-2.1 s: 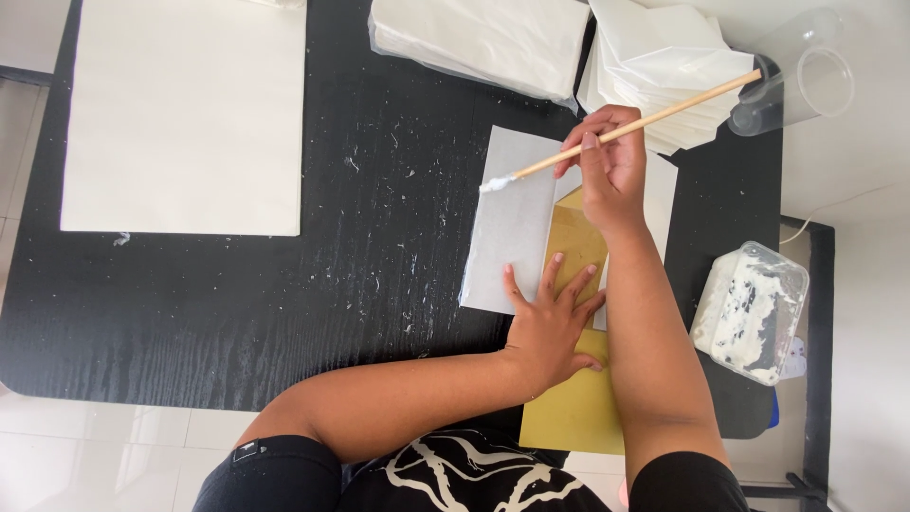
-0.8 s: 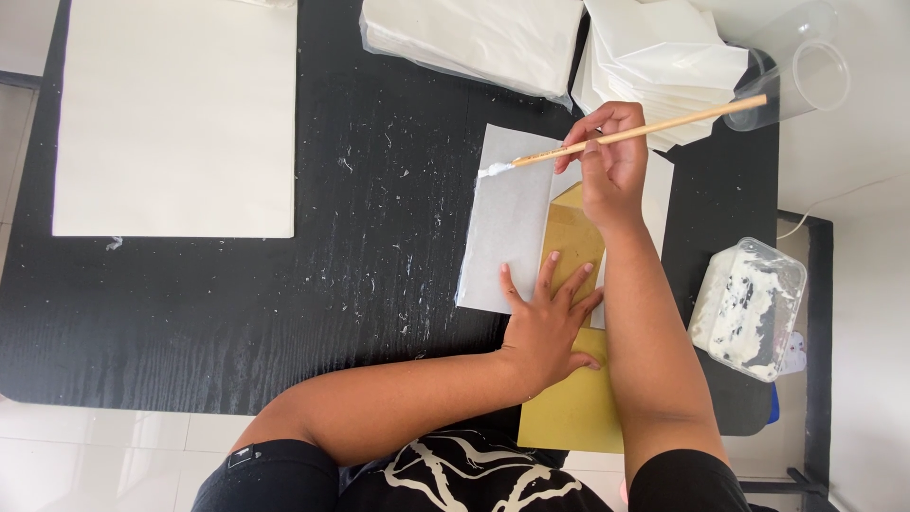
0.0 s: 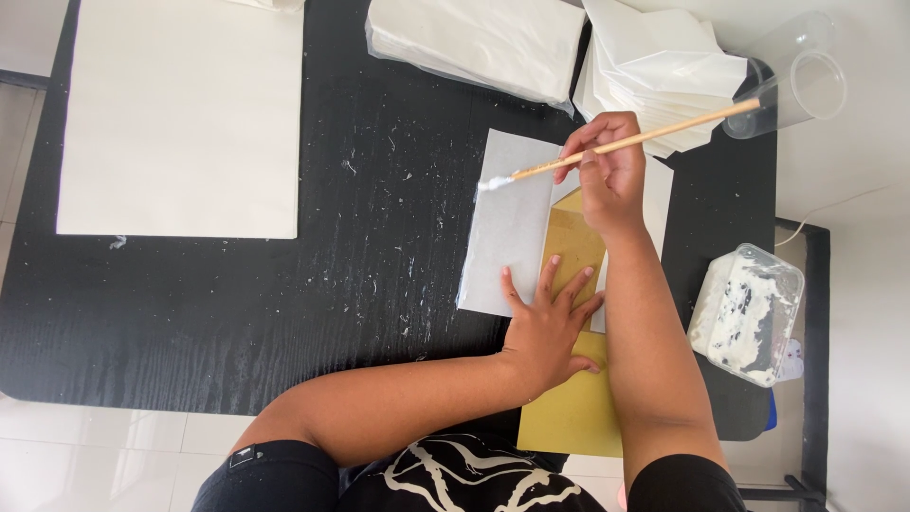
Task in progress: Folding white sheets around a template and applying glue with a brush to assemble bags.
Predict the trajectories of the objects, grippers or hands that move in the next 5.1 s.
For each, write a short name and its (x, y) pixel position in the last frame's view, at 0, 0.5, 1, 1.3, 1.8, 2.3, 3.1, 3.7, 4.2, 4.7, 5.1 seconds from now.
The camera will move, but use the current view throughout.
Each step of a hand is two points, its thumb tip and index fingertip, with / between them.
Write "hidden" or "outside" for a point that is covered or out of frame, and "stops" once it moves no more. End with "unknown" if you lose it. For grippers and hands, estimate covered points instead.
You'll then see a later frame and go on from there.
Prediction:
long wooden glue brush: (620, 144) (634, 128) (624, 127) (626, 132) (623, 139) (624, 138) (625, 133) (627, 129) (630, 136) (631, 142) (637, 137)
right hand: (582, 155)/(587, 136) (611, 125)/(611, 116) (601, 122)/(602, 117) (601, 127)/(604, 122) (592, 142)/(605, 126) (594, 143)/(606, 125) (598, 136)/(606, 125) (605, 123)/(608, 117) (609, 131)/(618, 120) (601, 145)/(611, 125) (612, 136)/(621, 122)

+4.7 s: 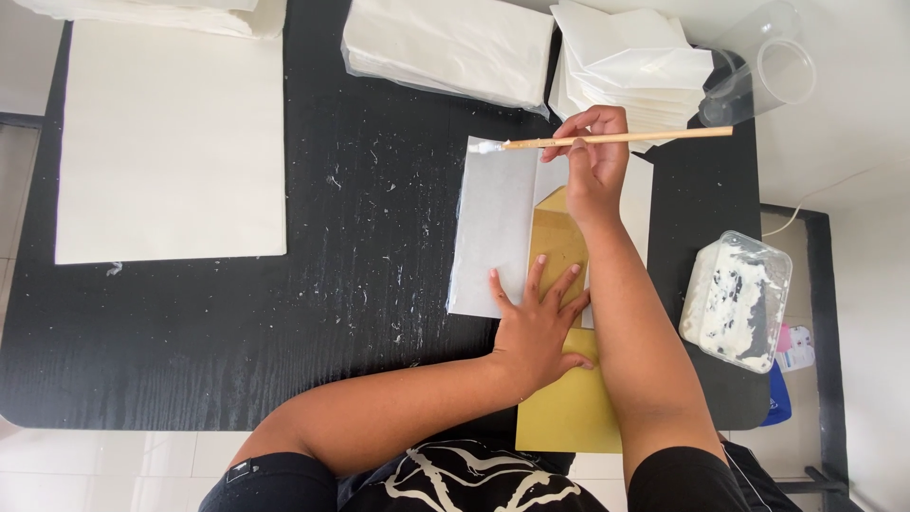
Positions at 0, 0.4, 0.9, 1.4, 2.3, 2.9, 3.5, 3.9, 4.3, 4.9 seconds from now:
right hand: (573, 145)/(581, 125) (583, 135)/(590, 121) (579, 124)/(582, 116) (580, 124)/(584, 117) (568, 148)/(579, 128) (564, 150)/(576, 127) (567, 154)/(578, 124) (563, 154)/(576, 123) (564, 149)/(576, 122) (570, 123)/(578, 111)

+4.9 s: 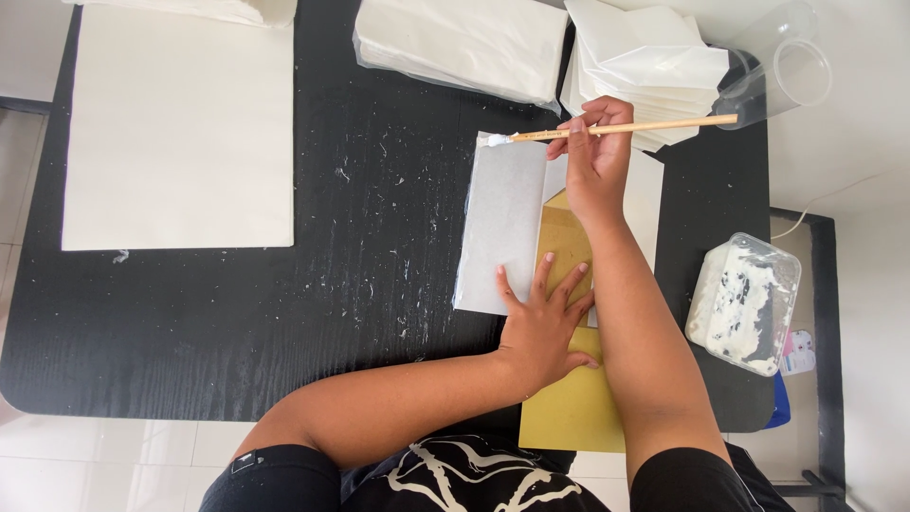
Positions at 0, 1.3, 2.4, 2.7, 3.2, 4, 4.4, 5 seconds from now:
long wooden glue brush: (607, 129) (597, 151) (610, 145) (614, 145) (608, 147) (577, 182) (857, 194) (816, 265)
right hand: (581, 120)/(589, 108) (564, 153)/(574, 132) (578, 139)/(589, 126) (585, 139)/(597, 125) (572, 147)/(581, 130) (535, 212)/(522, 205) (847, 192)/(864, 166) (824, 263)/(821, 275)

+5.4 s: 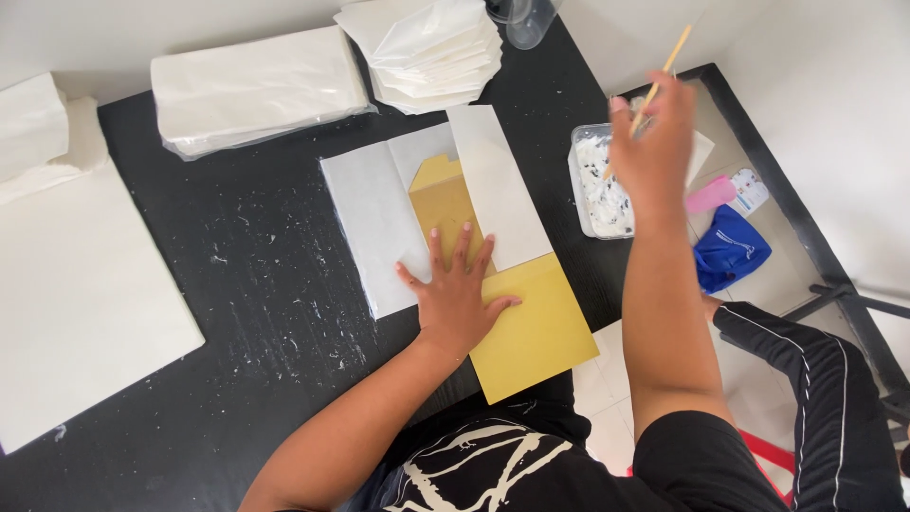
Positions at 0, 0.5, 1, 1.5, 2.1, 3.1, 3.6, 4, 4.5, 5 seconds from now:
white paper sheet for a bag: (434, 209) (434, 209) (434, 209) (434, 209) (436, 208) (449, 215) (466, 213) (455, 206) (476, 198) (475, 201)
left hand: (520, 298)/(490, 236) (520, 297)/(489, 238) (461, 214)/(434, 186) (392, 154)/(372, 146) (360, 162)/(361, 145) (420, 284)/(329, 233) (449, 290)/(373, 247) (439, 287)/(399, 258) (472, 277)/(433, 241) (480, 273)/(449, 232)
right hand: (618, 102)/(641, 77) (471, 184)/(470, 148) (476, 181)/(472, 147) (475, 179)/(474, 146) (474, 178)/(474, 147) (481, 182)/(478, 148) (488, 188)/(477, 149) (490, 192)/(474, 149) (497, 195)/(476, 150) (499, 190)/(477, 147)

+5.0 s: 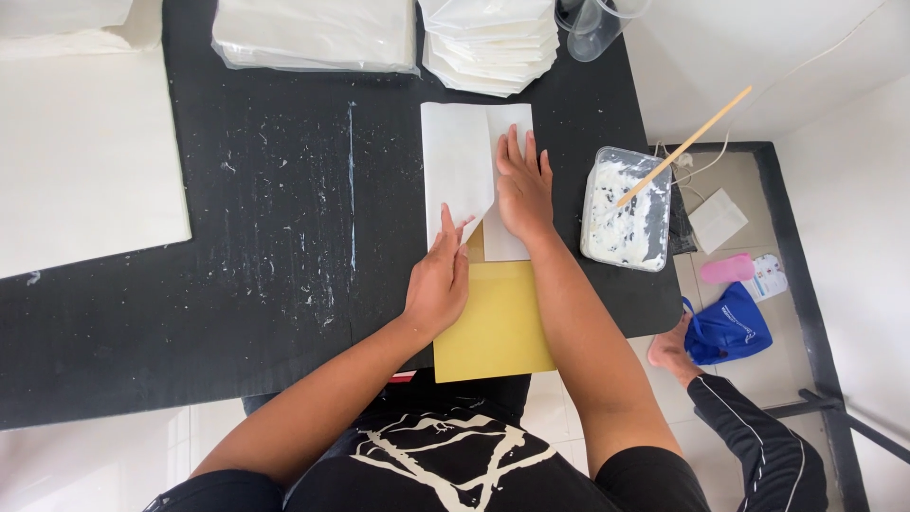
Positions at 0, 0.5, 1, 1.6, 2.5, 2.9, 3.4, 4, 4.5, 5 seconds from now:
white paper sheet for a bag: (478, 182) (479, 181) (482, 182) (485, 182) (419, 191) (420, 193) (419, 188) (426, 179) stops
yellow cardboard template: (485, 262) (485, 262) (485, 262) (485, 262) (435, 274) (437, 275) (437, 271) (431, 262) stops
left hand: (462, 252)/(444, 204) (483, 282)/(494, 240) (494, 247)/(490, 211) (506, 157)/(492, 120) (444, 298)/(436, 244) (441, 155)/(431, 119) (447, 317)/(448, 266) (447, 149)/(438, 114) (440, 337)/(445, 285) (397, 161)/(386, 128)
right hand: (509, 185)/(501, 138) (512, 182)/(500, 136) (524, 167)/(523, 131) (522, 170)/(523, 130) (451, 207)/(453, 162) (457, 197)/(450, 163) (466, 190)/(462, 160) (470, 185)/(473, 155) (472, 184)/(474, 154) (460, 143)/(468, 136)

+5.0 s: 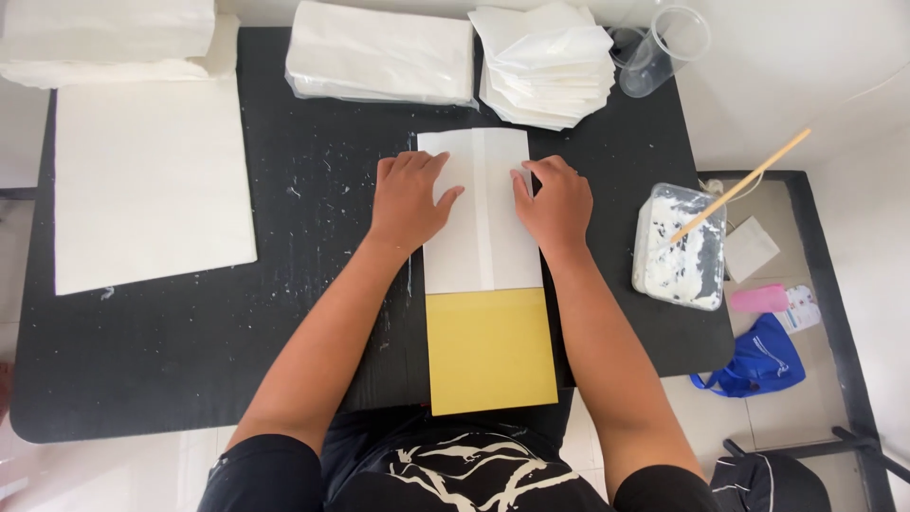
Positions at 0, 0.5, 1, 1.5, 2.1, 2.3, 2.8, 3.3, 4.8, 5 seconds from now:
left hand: (456, 190)/(446, 158) (462, 190)/(437, 168) (461, 189)/(436, 168) (452, 184)/(440, 166) (452, 179)/(461, 166) (460, 185)/(472, 168) (475, 199)/(478, 170) (470, 214)/(477, 179) (509, 163)/(494, 165) (515, 166)/(498, 140)
right hand: (515, 174)/(523, 167) (505, 185)/(514, 169) (502, 183)/(513, 171) (499, 180)/(516, 169) (509, 180)/(513, 174) (509, 184)/(505, 171) (515, 190)/(502, 172) (520, 191)/(505, 176) (522, 186)/(519, 169) (522, 185)/(521, 168)

